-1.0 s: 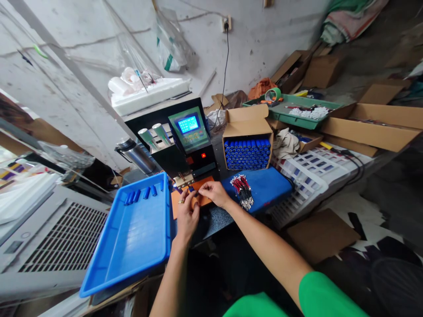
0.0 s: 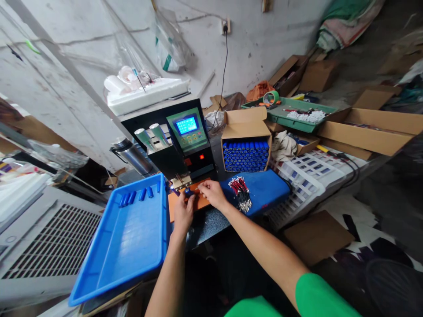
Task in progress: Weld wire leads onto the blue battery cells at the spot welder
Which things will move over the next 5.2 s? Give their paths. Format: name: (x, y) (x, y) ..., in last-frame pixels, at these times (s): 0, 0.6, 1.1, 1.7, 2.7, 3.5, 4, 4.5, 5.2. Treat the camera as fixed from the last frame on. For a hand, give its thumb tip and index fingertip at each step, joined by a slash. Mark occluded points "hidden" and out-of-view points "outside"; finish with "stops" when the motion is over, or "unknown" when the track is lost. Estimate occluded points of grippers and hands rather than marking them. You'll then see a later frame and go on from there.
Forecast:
blue battery cell: (187, 195) (187, 195) (188, 195) (187, 195) (219, 168) hidden hidden hidden hidden
red and black wire lead: (196, 190) hidden hidden hidden (225, 162) hidden hidden hidden hidden
red and black wire lead: hidden hidden hidden hidden hidden hidden hidden (231, 177) (237, 165)
left hand: (194, 194)/(194, 192) (192, 196)/(190, 189) (192, 196)/(191, 190) (193, 195)/(192, 190) (220, 174)/(217, 165) (231, 146)/(229, 134) (223, 211)/(223, 205) (219, 210)/(220, 207) (216, 209)/(217, 205)
right hand: (197, 185)/(199, 190) (190, 187)/(191, 191) (189, 187)/(191, 191) (189, 188)/(191, 191) (256, 171)/(254, 175) (258, 168)/(255, 173) (249, 174)/(247, 176) (234, 175)/(233, 177) (236, 155)/(237, 157)

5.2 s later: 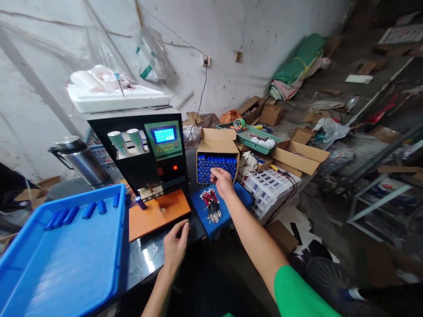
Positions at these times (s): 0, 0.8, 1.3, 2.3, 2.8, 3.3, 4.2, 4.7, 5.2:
blue battery cell: (89, 210) (89, 210) (89, 210) (111, 209) (126, 209) (124, 214) (158, 214) (158, 210) (158, 210)
blue battery cell: (102, 207) (102, 207) (102, 207) (95, 215) (120, 214) (118, 219) (133, 211) stops
red and black wire lead: (212, 179) (180, 213) (164, 220) (170, 210) (168, 212) (168, 210) (171, 208) (168, 204) hidden
left hand: (188, 224)/(189, 221) (182, 219)/(183, 216) (162, 229)/(164, 232) (102, 214)/(99, 215) (140, 207)/(135, 204) (137, 211)/(131, 206) (168, 213)/(166, 209) (168, 209)/(166, 206) (165, 208)/(164, 203)
right hand: (211, 169)/(212, 172) (176, 201)/(179, 204) (162, 224)/(164, 227) (169, 211)/(171, 215) (170, 210)/(170, 214) (169, 210)/(170, 214) (171, 206)/(172, 210) (171, 202)/(171, 207) (163, 201)/(162, 205)

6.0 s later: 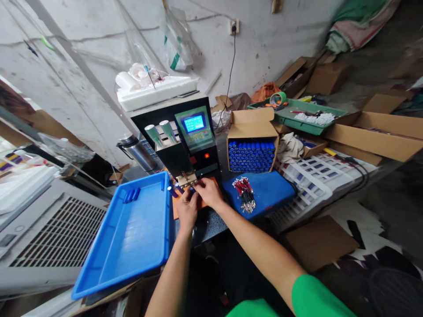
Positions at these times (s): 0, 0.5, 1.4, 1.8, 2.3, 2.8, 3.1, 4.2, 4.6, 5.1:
left hand: (197, 191)/(196, 186) (198, 191)/(197, 186) (190, 199)/(190, 194) (200, 203)/(201, 204) (199, 201)/(199, 201) (204, 201)/(202, 188) (198, 194)/(197, 192) (196, 193)/(196, 189) stops
right hand: (194, 185)/(194, 187) (194, 184)/(194, 186) (200, 187)/(204, 191) (200, 187)/(204, 191) (198, 198)/(199, 200) (205, 185)/(209, 190) (203, 184)/(208, 190) (195, 184)/(197, 189) stops

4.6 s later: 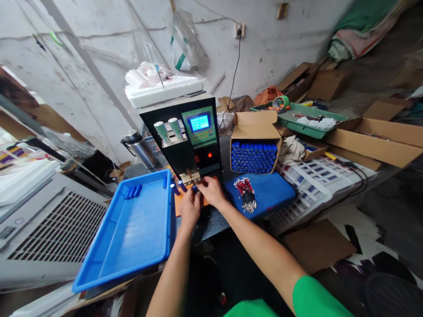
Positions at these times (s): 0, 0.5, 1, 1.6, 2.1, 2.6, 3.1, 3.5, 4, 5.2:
blue battery cell: (194, 190) (195, 190) (194, 190) (201, 193) (237, 153) (239, 138) hidden hidden hidden hidden
red and black wire lead: hidden hidden hidden (206, 190) (240, 152) hidden hidden hidden hidden hidden
left hand: (199, 191)/(199, 187) (198, 191)/(198, 186) (200, 191)/(199, 186) (205, 194)/(203, 189) (237, 158)/(232, 150) (239, 143)/(237, 137) (242, 144)/(241, 134) (240, 184)/(242, 175) (231, 205)/(231, 203) (228, 205)/(229, 203)
right hand: (197, 183)/(197, 186) (198, 183)/(198, 186) (197, 183)/(198, 186) (248, 172)/(248, 177) (260, 171)/(258, 177) (260, 170)/(257, 175) (261, 170)/(258, 176) (259, 172)/(256, 176) (246, 175)/(250, 179) (251, 175)/(250, 179)

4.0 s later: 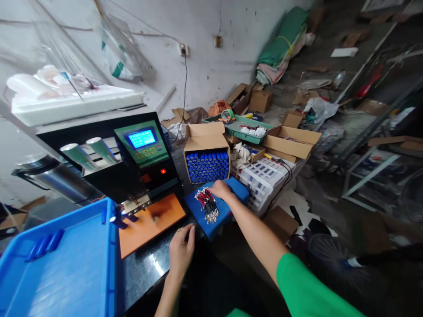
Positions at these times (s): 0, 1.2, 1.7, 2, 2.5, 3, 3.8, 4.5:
blue battery cell: (118, 223) (118, 223) (118, 223) (118, 223) (118, 223) (118, 223) (118, 223) (107, 231)
red and black wire lead: hidden hidden hidden hidden hidden (213, 176) (170, 250) (191, 268)
left hand: (194, 227)/(195, 225) (191, 228)/(193, 226) (190, 229)/(193, 226) (190, 229)/(192, 226) (191, 229)/(193, 226) (190, 228)/(192, 225) (170, 261)/(174, 254) (121, 247)/(106, 242)
right hand: (208, 189)/(212, 192) (212, 188)/(211, 193) (210, 182)/(210, 186) (212, 185)/(211, 189) (206, 186)/(206, 187) (210, 168)/(211, 172) (168, 241)/(172, 241) (187, 264)/(190, 266)

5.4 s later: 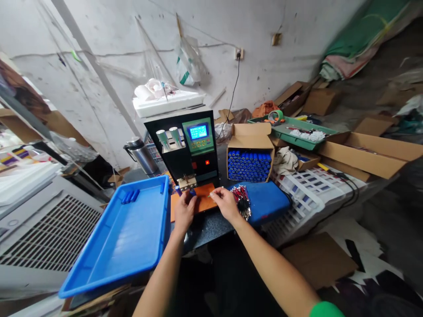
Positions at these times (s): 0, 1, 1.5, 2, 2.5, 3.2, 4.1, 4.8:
red and black wire lead: (209, 195) (195, 188) (196, 188) (196, 189) (200, 193) (201, 194) (200, 197) (200, 194)
left hand: (197, 195)/(196, 192) (195, 197)/(193, 190) (195, 197)/(193, 191) (196, 196)/(194, 191) (196, 197)/(196, 194) (189, 207)/(190, 204) (193, 206)/(195, 202) (196, 198)/(195, 193)
right hand: (210, 193)/(212, 195) (193, 188)/(193, 191) (193, 188)/(193, 191) (195, 190)/(196, 191) (197, 194)/(200, 196) (199, 193)/(203, 198) (200, 195)/(202, 198) (203, 189)/(205, 194)

